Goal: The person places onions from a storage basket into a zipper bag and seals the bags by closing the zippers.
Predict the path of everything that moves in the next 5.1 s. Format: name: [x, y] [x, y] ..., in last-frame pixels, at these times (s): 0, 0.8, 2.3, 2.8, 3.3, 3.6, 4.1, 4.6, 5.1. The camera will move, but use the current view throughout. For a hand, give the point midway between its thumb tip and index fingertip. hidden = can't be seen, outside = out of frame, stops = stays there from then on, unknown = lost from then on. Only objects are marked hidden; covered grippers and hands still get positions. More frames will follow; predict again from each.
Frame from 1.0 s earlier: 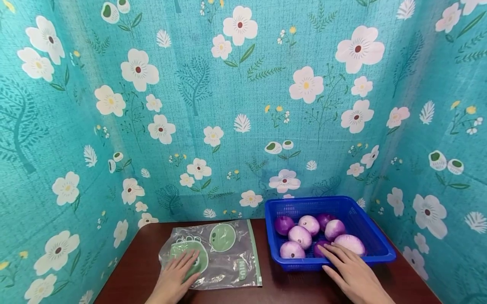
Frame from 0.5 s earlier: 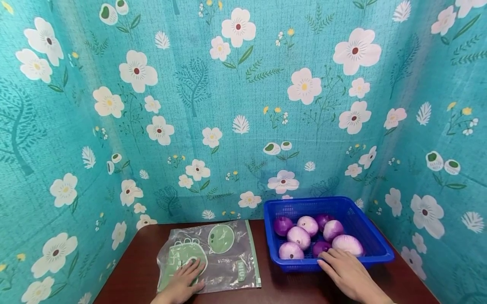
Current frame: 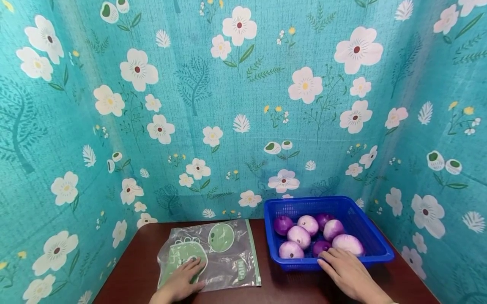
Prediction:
left hand: [210, 274] [256, 246] [257, 248] [250, 236] [239, 234] [234, 234] [234, 235] [236, 238] [241, 242]
right hand: [322, 263] [322, 262] [322, 262] [322, 261] [322, 261] [322, 261] [322, 261] [295, 249] [258, 238]

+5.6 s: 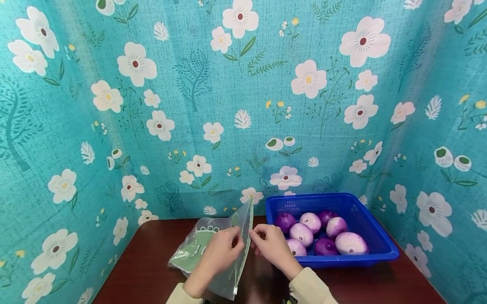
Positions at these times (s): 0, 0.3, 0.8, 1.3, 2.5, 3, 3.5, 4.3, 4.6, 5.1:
clear zipper bag with green print: [215, 251] [216, 251] [221, 247] [226, 242] [229, 245] [226, 246] stops
left hand: [244, 243] [242, 242] [231, 232] [218, 224] [226, 231] stops
right hand: [254, 237] [257, 238] [264, 240] [271, 245] [272, 246] [271, 244] [318, 229] [352, 232] [350, 235] [351, 236]

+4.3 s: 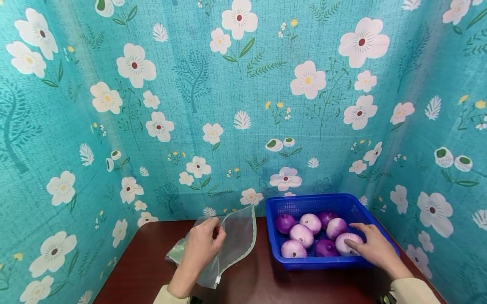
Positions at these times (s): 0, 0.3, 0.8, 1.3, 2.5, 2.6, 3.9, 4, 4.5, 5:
large pale purple onion: [348, 244] [349, 244] [349, 245] [349, 241] [278, 235] [275, 235] [235, 252] [232, 247] [227, 245] [226, 245]
right hand: [353, 233] [351, 236] [351, 237] [352, 233] [282, 227] [279, 228] [245, 242] [246, 242] [254, 241] [290, 224]

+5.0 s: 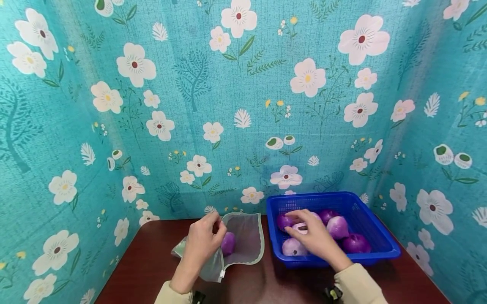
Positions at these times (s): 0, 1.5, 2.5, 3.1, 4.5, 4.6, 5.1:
purple and white onion: [337, 227] [333, 228] [330, 231] [331, 229] [286, 221] [281, 223] [256, 241]
right hand: [290, 222] [337, 226] [336, 229] [335, 227] [293, 220] [288, 223] [262, 240]

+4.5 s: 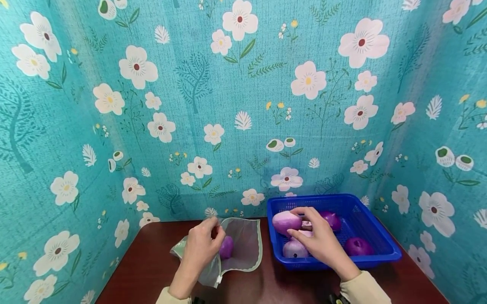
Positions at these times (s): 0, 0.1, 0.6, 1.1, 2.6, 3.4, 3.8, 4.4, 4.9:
purple and white onion: [287, 223] [281, 225] [256, 242] [244, 251] [232, 250] stops
right hand: [294, 222] [288, 224] [262, 242] [248, 251] [291, 234] [298, 243] [297, 248] stops

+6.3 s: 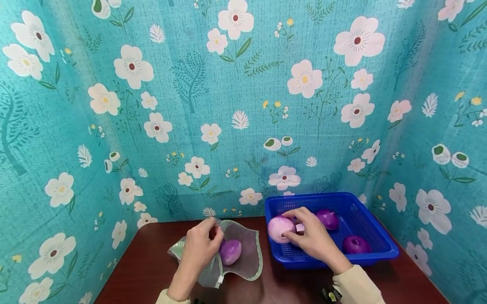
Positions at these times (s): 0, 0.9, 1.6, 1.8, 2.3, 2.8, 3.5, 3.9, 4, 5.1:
clear zipper bag with green print: [219, 254] [220, 254] [218, 256] [216, 254] [215, 254] [216, 253] [218, 250] [219, 239] stops
purple and white onion: [230, 252] [230, 251] hidden hidden hidden [225, 245] [223, 243] hidden hidden hidden
round pale purple onion: [282, 229] [251, 253] [235, 258] [229, 259] [228, 256] [234, 257] [232, 256] [237, 246] stops
right hand: [287, 226] [256, 250] [237, 255] [232, 257] [234, 259] [242, 255] [264, 251] [272, 238] stops

